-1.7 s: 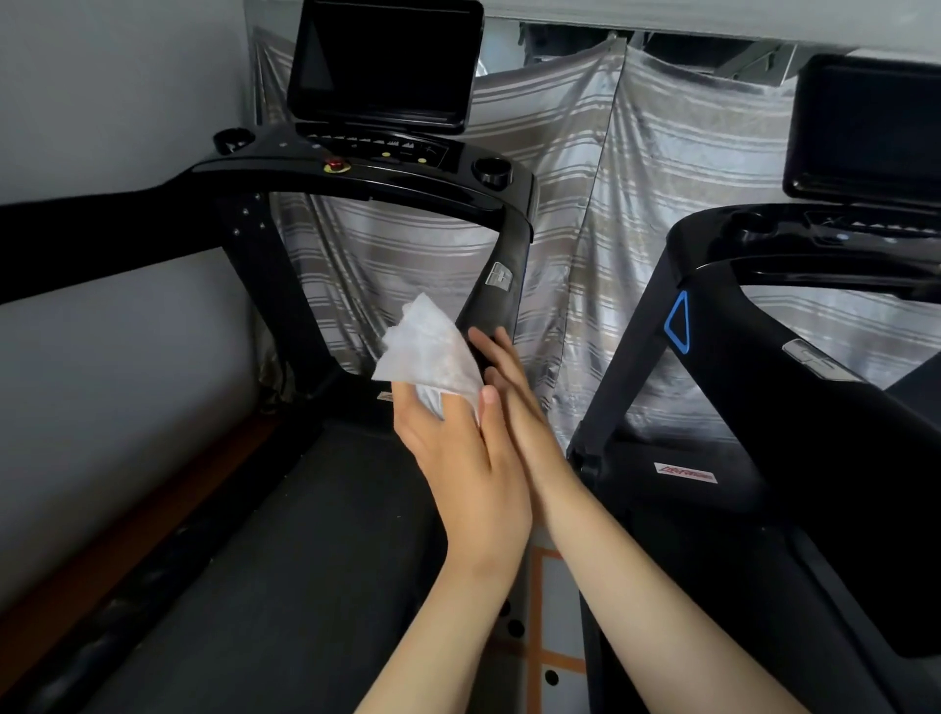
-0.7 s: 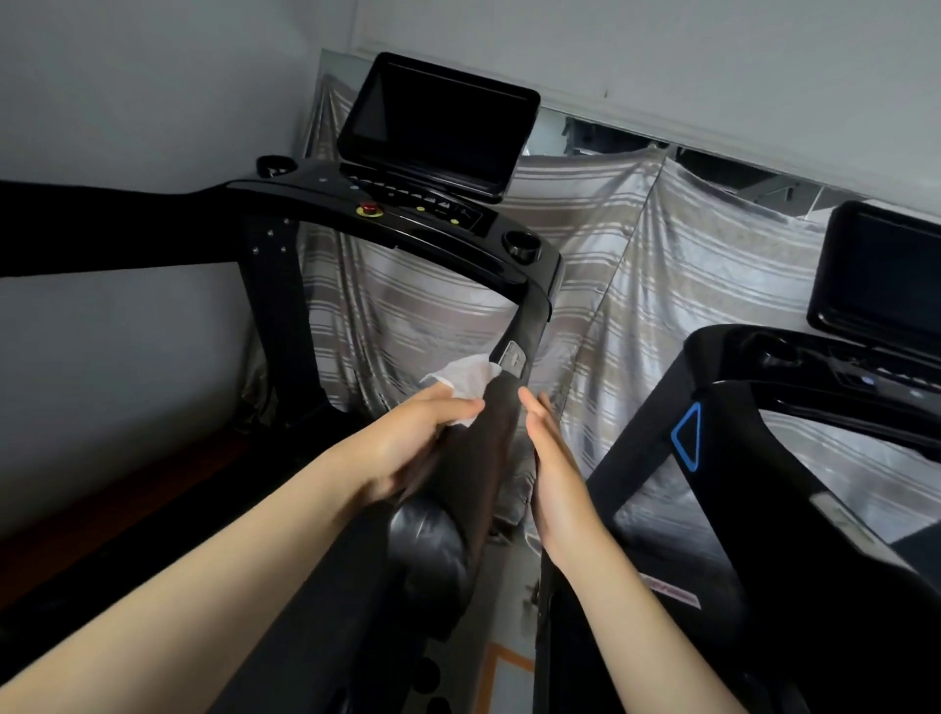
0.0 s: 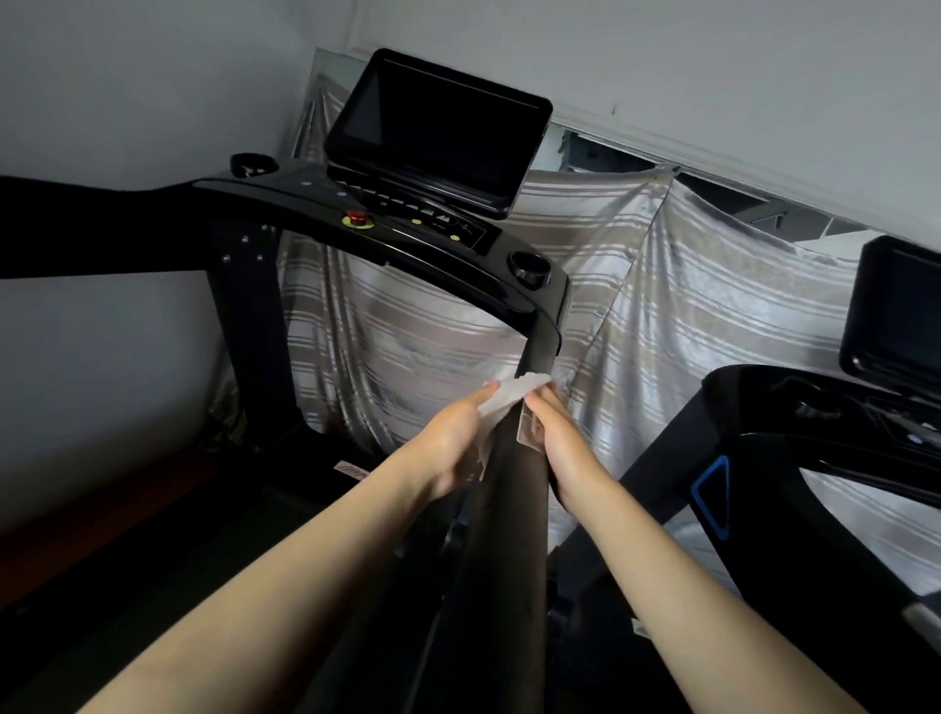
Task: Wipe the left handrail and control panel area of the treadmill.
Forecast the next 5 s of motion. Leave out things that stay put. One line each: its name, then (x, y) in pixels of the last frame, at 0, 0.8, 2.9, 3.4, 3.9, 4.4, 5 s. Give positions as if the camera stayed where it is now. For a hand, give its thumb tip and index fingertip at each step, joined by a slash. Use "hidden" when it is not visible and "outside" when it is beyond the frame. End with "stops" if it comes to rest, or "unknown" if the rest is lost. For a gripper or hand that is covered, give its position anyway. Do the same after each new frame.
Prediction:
white wet wipe: (507, 399) (509, 362) (532, 360) (513, 360) (511, 371) (507, 395) (521, 340)
left hand: (494, 388)/(537, 399) (530, 369)/(542, 364) (528, 345)/(538, 347) (537, 339)/(534, 347) (519, 378)/(523, 369) (514, 401)/(514, 392) (518, 334)/(531, 330)
right hand: (516, 391)/(505, 375) (508, 355)/(499, 362) (530, 355)/(524, 341) (543, 343)/(538, 347) (543, 352)/(543, 344) stops

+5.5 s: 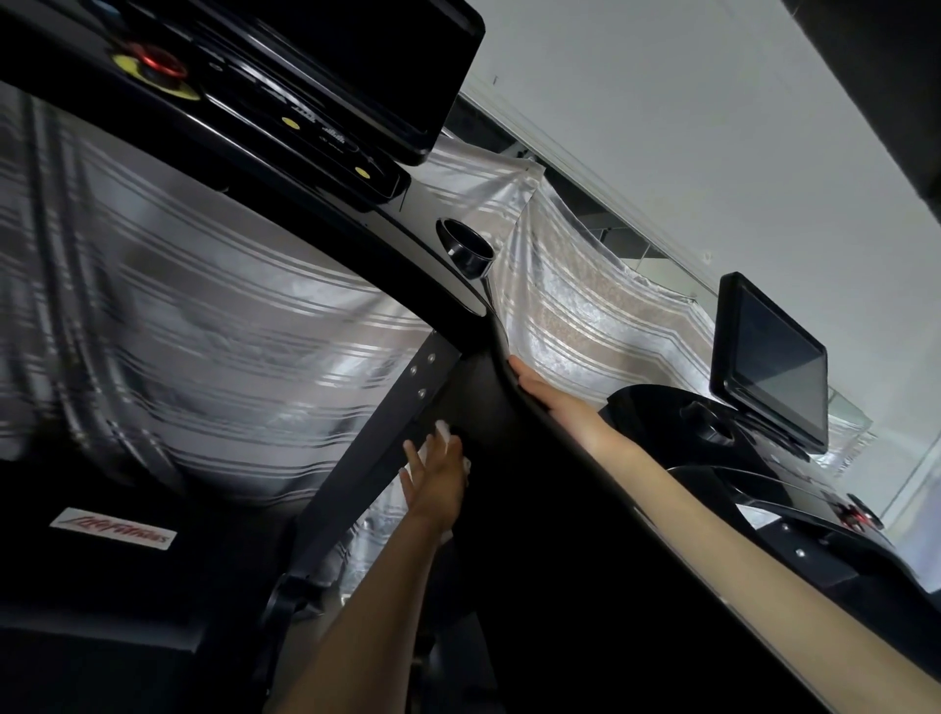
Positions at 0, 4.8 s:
white wet wipe: (443, 437) (514, 466)
left hand: (450, 456)/(436, 425) (533, 499)/(514, 457)
right hand: (515, 384)/(503, 364) (539, 450)/(522, 402)

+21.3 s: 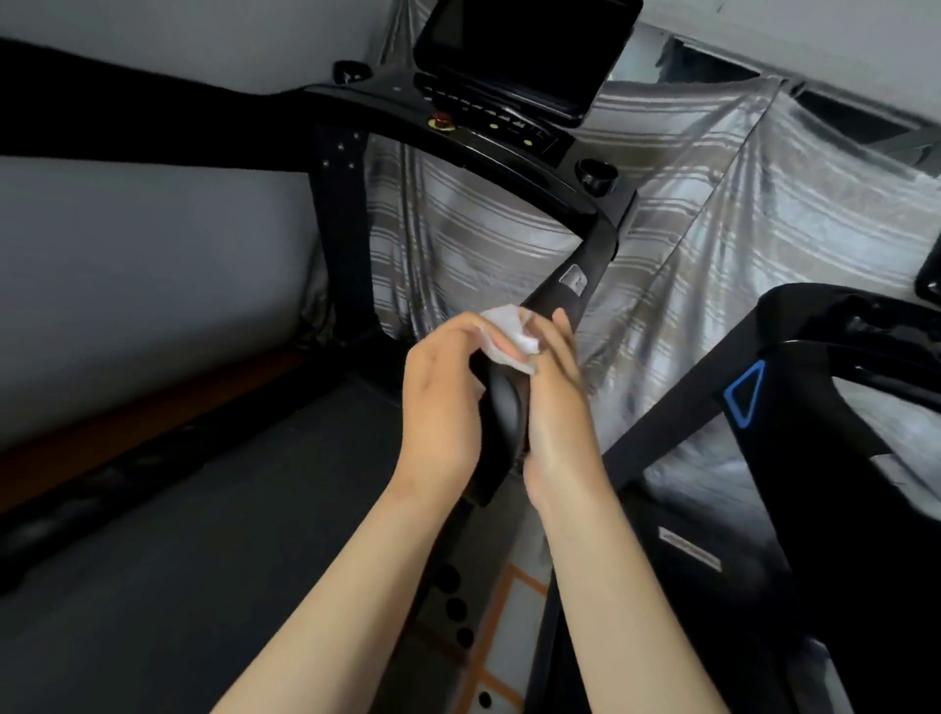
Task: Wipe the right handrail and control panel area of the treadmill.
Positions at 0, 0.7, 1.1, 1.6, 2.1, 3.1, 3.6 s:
white wet wipe: (509, 334) (404, 455) outside hidden hidden hidden hidden
left hand: (490, 357)/(528, 370) (409, 428)/(420, 436) outside unknown
right hand: (520, 318)/(494, 292) (427, 487)/(413, 432) outside unknown

